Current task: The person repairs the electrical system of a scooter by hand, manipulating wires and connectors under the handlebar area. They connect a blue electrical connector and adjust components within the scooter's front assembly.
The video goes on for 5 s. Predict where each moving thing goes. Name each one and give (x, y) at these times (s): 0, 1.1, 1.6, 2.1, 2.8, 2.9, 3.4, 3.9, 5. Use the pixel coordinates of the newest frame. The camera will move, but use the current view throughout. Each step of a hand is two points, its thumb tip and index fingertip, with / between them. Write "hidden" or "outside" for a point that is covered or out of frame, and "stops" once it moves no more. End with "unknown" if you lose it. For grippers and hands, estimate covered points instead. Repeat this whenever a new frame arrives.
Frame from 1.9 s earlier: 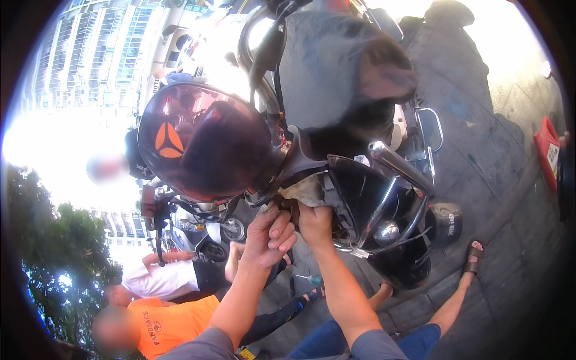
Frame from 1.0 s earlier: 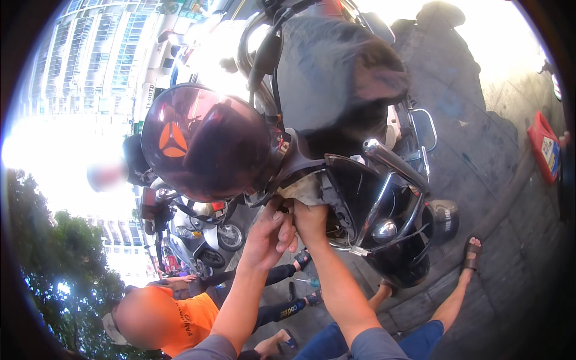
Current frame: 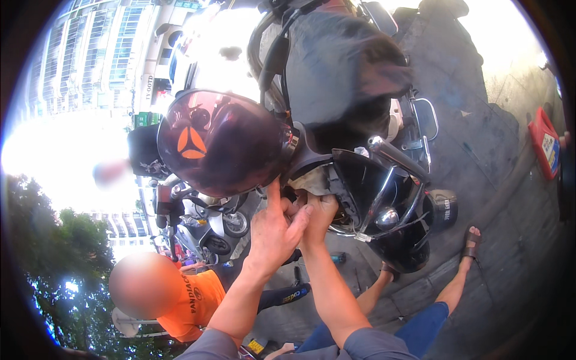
dark-handled screwdriver: hidden hidden hidden hidden (393, 233) hidden hidden hidden (300, 151)
blue wire connector: hidden (292, 207) (307, 203) (323, 199) (294, 211) stops
left hand: (304, 210)/(274, 170) (298, 213)/(267, 181) (303, 199)/(305, 192) (316, 197)/(318, 189) (314, 197)/(311, 188) (313, 194)/(307, 184) (309, 181)/(304, 174) (306, 186)/(296, 173) (308, 178)/(299, 169)
right hand: (310, 182)/(301, 184) (304, 188)/(297, 191) (314, 186)/(311, 200) (328, 195)/(324, 199) (405, 236)/(397, 227) (477, 139)/(469, 141) (465, 142)/(466, 134) (460, 139)/(460, 131) (319, 134)/(306, 140)

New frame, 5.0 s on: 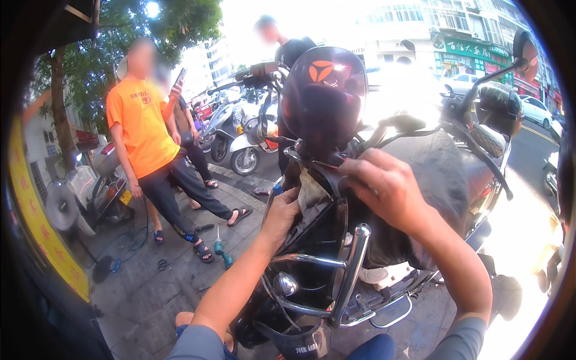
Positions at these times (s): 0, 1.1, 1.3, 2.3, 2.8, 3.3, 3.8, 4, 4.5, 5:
dark-handled screwdriver: (338, 168) (351, 168) (348, 165) (338, 173) hidden hidden hidden hidden hidden hidden
left hand: (311, 197)/(317, 188) (313, 195)/(320, 194) (316, 198)/(323, 194) (307, 204)/(310, 195) (293, 193)/(296, 198) (292, 197)/(295, 194) (292, 200)/(293, 194) (293, 200)/(294, 194) (294, 199)/(295, 192) (294, 191)/(299, 188)
right hand: (358, 184)/(350, 169) (359, 173)/(360, 163) (357, 175)/(357, 162) (351, 197)/(342, 174) (351, 189)/(345, 166) (356, 192)/(347, 170) (359, 195)/(348, 171) (359, 195)/(348, 171) (365, 190)/(351, 171) (366, 188)/(353, 171)

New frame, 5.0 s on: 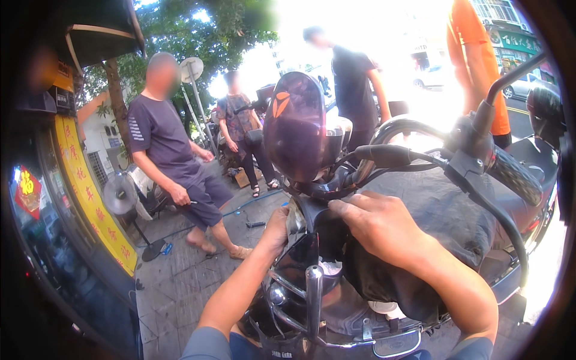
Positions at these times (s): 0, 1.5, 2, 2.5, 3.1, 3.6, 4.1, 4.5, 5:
dark-handled screwdriver: hidden (352, 202) (363, 200) (350, 196) (341, 203) (315, 222) (310, 214) stops
left hand: (302, 211)/(309, 208) (310, 172)/(304, 170) (308, 166)/(311, 161) (300, 174)/(302, 167) (308, 171)/(308, 163) (311, 172)/(314, 168) (312, 174)/(314, 171) (303, 219)/(312, 203) (309, 207)/(319, 208)
right hand: (355, 223)/(341, 205) (370, 212)/(349, 203) (378, 212)/(362, 199) (366, 206)/(346, 197) (364, 210)/(341, 201) (339, 252)/(307, 228) (323, 246)/(306, 231) (324, 242)/(308, 226) (324, 238)/(313, 230)

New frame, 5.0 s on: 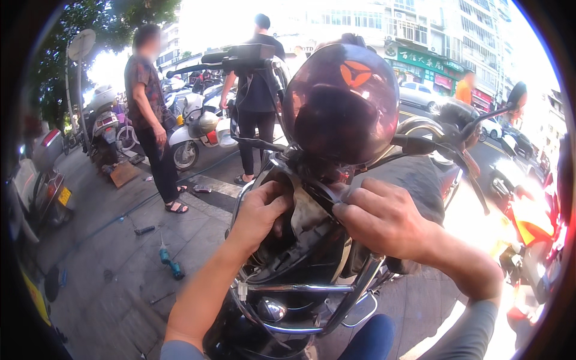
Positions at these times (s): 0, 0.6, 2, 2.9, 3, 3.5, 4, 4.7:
dark-handled screwdriver: (334, 201) (330, 200) (361, 207) (354, 183) (350, 191) (351, 212) (355, 204) (336, 231)
left hand: (290, 197)/(294, 197) (280, 191)/(299, 196) (310, 191)/(310, 191) (301, 194)/(306, 191) (296, 197)/(302, 195) (286, 220)/(298, 228) (295, 199)/(328, 198) (292, 200)/(317, 199)
right hand: (353, 224)/(354, 216) (345, 217)/(349, 209) (363, 221)/(371, 211) (361, 192)/(363, 182) (359, 198)/(361, 187) (355, 216)/(357, 208) (358, 209)/(365, 201) (333, 257)/(342, 233)

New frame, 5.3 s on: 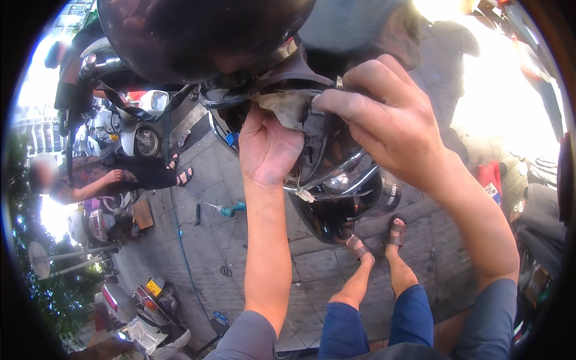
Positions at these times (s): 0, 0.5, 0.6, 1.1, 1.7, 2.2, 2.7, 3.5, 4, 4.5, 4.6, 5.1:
dark-handled screwdriver: (315, 101) (303, 87) (296, 89) (306, 87) (307, 88) (299, 88) (301, 89) (375, 63) (370, 60) (327, 59) (353, 50) (394, 59)
left hand: (252, 96)/(272, 72) (254, 96)/(273, 73) (254, 99)/(272, 75) (254, 96)/(274, 70) (254, 111)/(265, 86) (254, 108)/(267, 80) (266, 103)/(284, 80) (326, 88)/(326, 71) (320, 82)/(324, 71) (327, 99)/(323, 88) (323, 102)/(321, 90) (300, 106)/(301, 99)
right hand: (355, 114)/(326, 97) (344, 98)/(317, 82) (342, 95)/(316, 79) (347, 96)/(322, 80) (347, 99)/(322, 82) (345, 100)/(317, 86) (346, 94)/(314, 78) (387, 72)/(382, 51) (377, 66)/(367, 47) (353, 72)/(323, 54) (360, 60)/(344, 43) (409, 67)/(398, 53)

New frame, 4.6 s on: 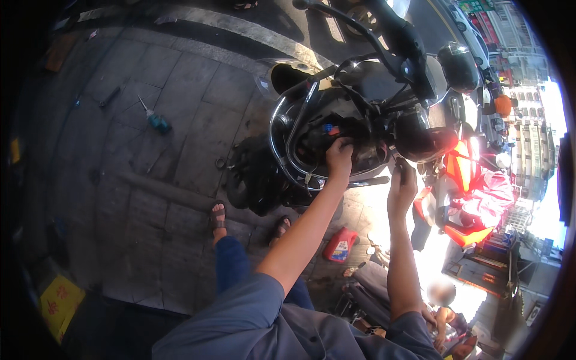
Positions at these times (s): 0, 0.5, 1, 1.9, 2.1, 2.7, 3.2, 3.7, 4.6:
dark-handled screwdriver: (400, 164) (394, 168) (402, 158) (401, 142) (399, 145) (391, 150) (387, 142) (387, 140) (390, 145)
left hand: (350, 145)/(352, 139) (351, 142)/(350, 138) (349, 136)/(350, 131) (329, 131)/(331, 121) (327, 141)/(325, 135) (370, 120)/(361, 97) (366, 111)/(368, 97) (358, 115)/(355, 101) (344, 128)/(344, 117)
right hand: (399, 169)/(399, 159) (397, 175)/(396, 167) (404, 166)/(406, 157) (399, 144)/(405, 143) (399, 147)/(403, 146) (386, 151)/(393, 155) (386, 143)/(392, 146) (388, 142)/(394, 143) (387, 148)/(394, 146)

